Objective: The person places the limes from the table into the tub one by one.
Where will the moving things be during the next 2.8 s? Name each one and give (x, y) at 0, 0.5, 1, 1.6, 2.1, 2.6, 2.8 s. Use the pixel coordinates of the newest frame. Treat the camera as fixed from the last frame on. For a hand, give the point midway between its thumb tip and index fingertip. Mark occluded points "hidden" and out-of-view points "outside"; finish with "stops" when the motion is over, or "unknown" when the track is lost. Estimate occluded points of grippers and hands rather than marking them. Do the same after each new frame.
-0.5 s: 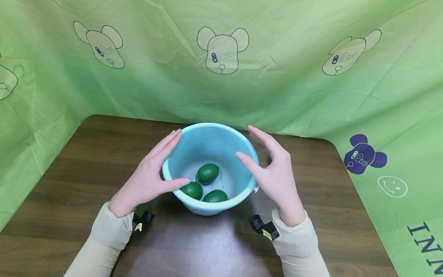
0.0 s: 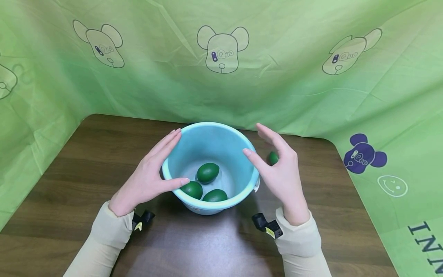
right hand: (263, 138) (271, 136) (278, 134) (280, 132) (285, 129) (290, 128) unknown

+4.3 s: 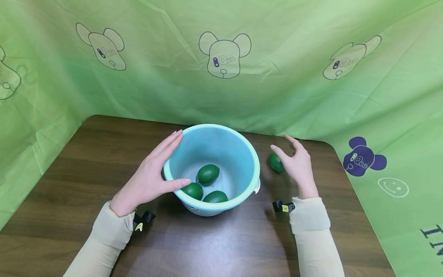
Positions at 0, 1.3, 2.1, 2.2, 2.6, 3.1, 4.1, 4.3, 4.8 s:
right hand: (292, 139) (288, 155) (288, 155) (288, 155) (289, 155) (288, 153) (287, 149) stops

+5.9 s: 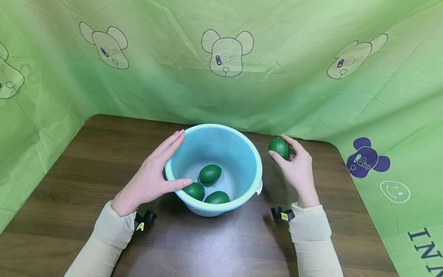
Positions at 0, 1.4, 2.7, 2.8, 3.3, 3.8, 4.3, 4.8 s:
green lime: (279, 149) (279, 147) (278, 146) (278, 146) (277, 144) (275, 144) (270, 145) (270, 145)
right hand: (288, 142) (288, 141) (286, 140) (286, 140) (286, 139) (283, 139) (279, 140) (279, 140)

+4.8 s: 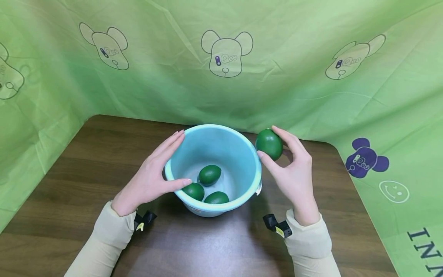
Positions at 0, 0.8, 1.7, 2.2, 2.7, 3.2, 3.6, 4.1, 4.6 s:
green lime: (269, 145) (264, 147) (257, 149) (255, 150) (252, 150) (247, 152) (247, 152) (227, 183) (227, 183)
right hand: (278, 140) (273, 143) (265, 146) (263, 146) (260, 148) (254, 149) stops

